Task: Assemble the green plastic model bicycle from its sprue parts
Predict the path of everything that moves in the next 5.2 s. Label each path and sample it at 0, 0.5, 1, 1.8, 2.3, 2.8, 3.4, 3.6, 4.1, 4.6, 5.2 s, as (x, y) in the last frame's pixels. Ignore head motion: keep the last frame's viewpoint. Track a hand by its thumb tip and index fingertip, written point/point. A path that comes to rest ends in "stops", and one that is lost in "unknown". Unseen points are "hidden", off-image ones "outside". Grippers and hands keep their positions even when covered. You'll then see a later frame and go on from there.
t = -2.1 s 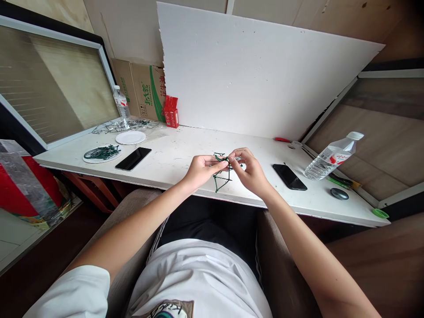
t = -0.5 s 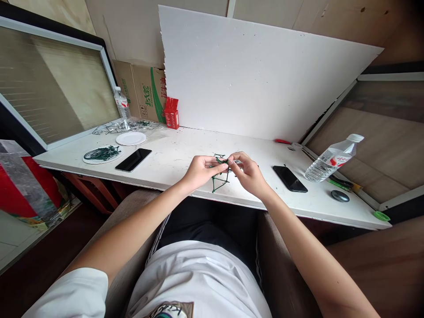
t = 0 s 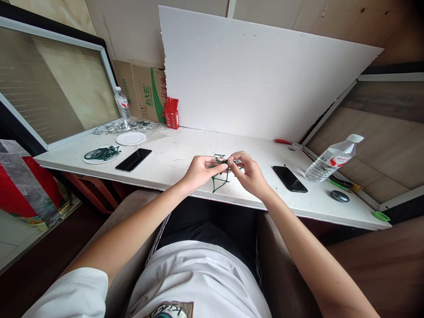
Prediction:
green model bicycle frame: (221, 174) (221, 175) (221, 175) (221, 177) (220, 177) (220, 177) (205, 166) (200, 163) (199, 163) (206, 169) (208, 172)
small metal screwdriver: hidden hidden hidden hidden hidden hidden hidden hidden hidden (238, 164) (243, 155)
left hand: (231, 166)/(229, 164) (231, 165)/(229, 164) (230, 164)/(227, 163) (230, 164)/(229, 167) (229, 163)/(227, 165) (229, 163)/(224, 164) (213, 154)/(210, 156) (206, 151)/(203, 153) (205, 151)/(204, 155) (215, 158)/(214, 161) (219, 163)/(220, 165)
right hand: (229, 162)/(227, 163) (228, 163)/(226, 164) (229, 161)/(226, 162) (229, 170)/(230, 164) (228, 168)/(227, 163) (228, 167)/(226, 163) (232, 164)/(230, 159) (240, 164)/(235, 161) (237, 169)/(235, 167) (239, 166)/(236, 166) (245, 155)/(239, 156)

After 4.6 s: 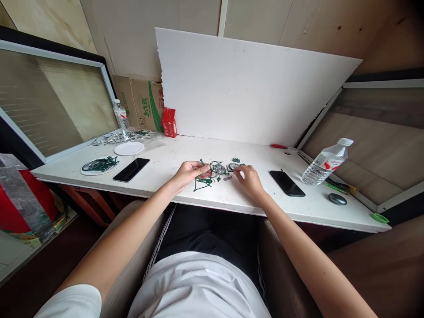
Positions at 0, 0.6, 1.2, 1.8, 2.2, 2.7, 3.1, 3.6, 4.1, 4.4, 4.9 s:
left hand: (211, 166)/(211, 168) (215, 170)/(217, 172) (214, 171)/(215, 174) stops
right hand: (235, 172)/(233, 171) (239, 161)/(234, 163) (238, 163)/(232, 165) (237, 164)/(231, 165) stops

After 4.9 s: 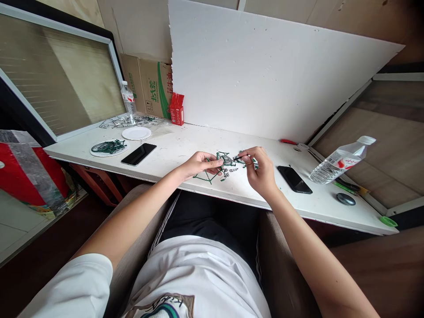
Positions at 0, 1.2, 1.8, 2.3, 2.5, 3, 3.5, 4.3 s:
small metal screwdriver: (241, 158) (239, 161) (239, 164) stops
right hand: (246, 157)/(239, 158) (242, 157)/(240, 162) (241, 156)/(242, 168) (239, 159)/(237, 166) (238, 160)/(237, 164) (237, 161)/(239, 168) (238, 160)/(239, 172) (236, 165)/(238, 169)

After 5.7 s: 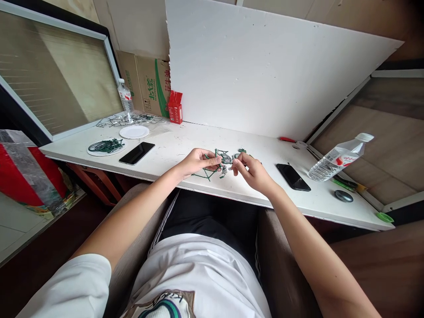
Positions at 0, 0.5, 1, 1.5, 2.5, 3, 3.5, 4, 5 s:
green model bicycle frame: (207, 168) (207, 168) (208, 168) (208, 169) (212, 164) (211, 163) (215, 160) (214, 154) (214, 155)
small metal screwdriver: (236, 164) (239, 158) (239, 159) (237, 163) (232, 165) (232, 166) (235, 162) (249, 160) (240, 161)
left hand: (224, 160)/(223, 161) (223, 160)/(223, 161) (224, 161)/(223, 162) (225, 164)/(225, 164) (225, 171)/(223, 163) (226, 170)/(222, 162) (231, 166)/(226, 158) (225, 155)/(227, 154) (220, 157)/(226, 155)
right hand: (235, 161)/(238, 170) (238, 160)/(237, 159) (237, 160)/(237, 159) (239, 161)/(234, 162) (233, 168)/(231, 170) (231, 166)/(235, 172) (235, 163)/(238, 170) (234, 164)/(231, 171) (231, 168)/(226, 168)

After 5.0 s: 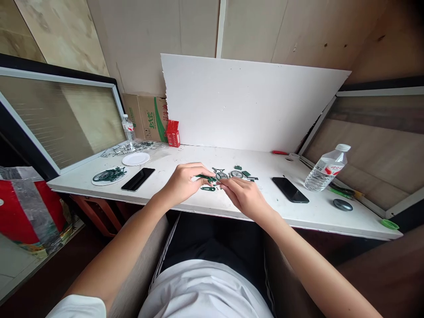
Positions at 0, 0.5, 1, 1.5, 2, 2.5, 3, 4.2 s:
green model bicycle frame: (206, 178) (206, 179) (205, 179) (205, 180) (208, 179) (203, 175) (203, 178) (200, 191)
small metal screwdriver: (231, 180) (227, 183) (226, 182) (228, 184) (230, 182) (240, 169) (235, 173) (228, 183)
left hand: (212, 179)/(217, 177) (209, 175)/(216, 176) (212, 177)/(216, 178) (214, 177)/(218, 179) (215, 178)/(220, 177) (214, 182)/(211, 172) (216, 184)/(212, 174) (215, 192)/(211, 189)
right hand: (223, 188)/(219, 188) (220, 181)/(215, 194) (222, 179)/(215, 192) (222, 190)/(220, 192) (223, 186)/(219, 192) (237, 177)/(236, 188) (235, 179)/(233, 190) (235, 181)/(227, 185)

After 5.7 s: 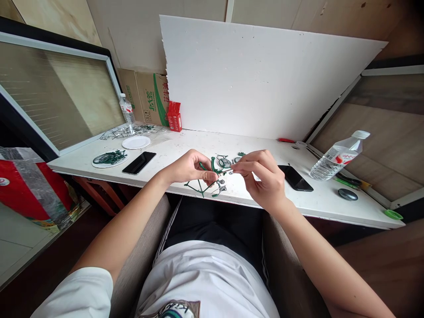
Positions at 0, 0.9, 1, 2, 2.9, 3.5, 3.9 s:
small metal screwdriver: (235, 169) (233, 169) (233, 169) (232, 170) (228, 169) (227, 175) (226, 175)
left hand: (221, 180)/(213, 180) (221, 179)/(213, 179) (221, 179)/(213, 179) (220, 181)/(215, 178) (218, 178)/(215, 174) (217, 177)/(218, 172) (214, 176)/(214, 173)
right hand: (242, 166)/(232, 169) (243, 167)/(232, 171) (243, 167)/(232, 171) (242, 167)/(230, 172) (239, 172)/(224, 172) (233, 177)/(221, 171) (231, 182)/(221, 173)

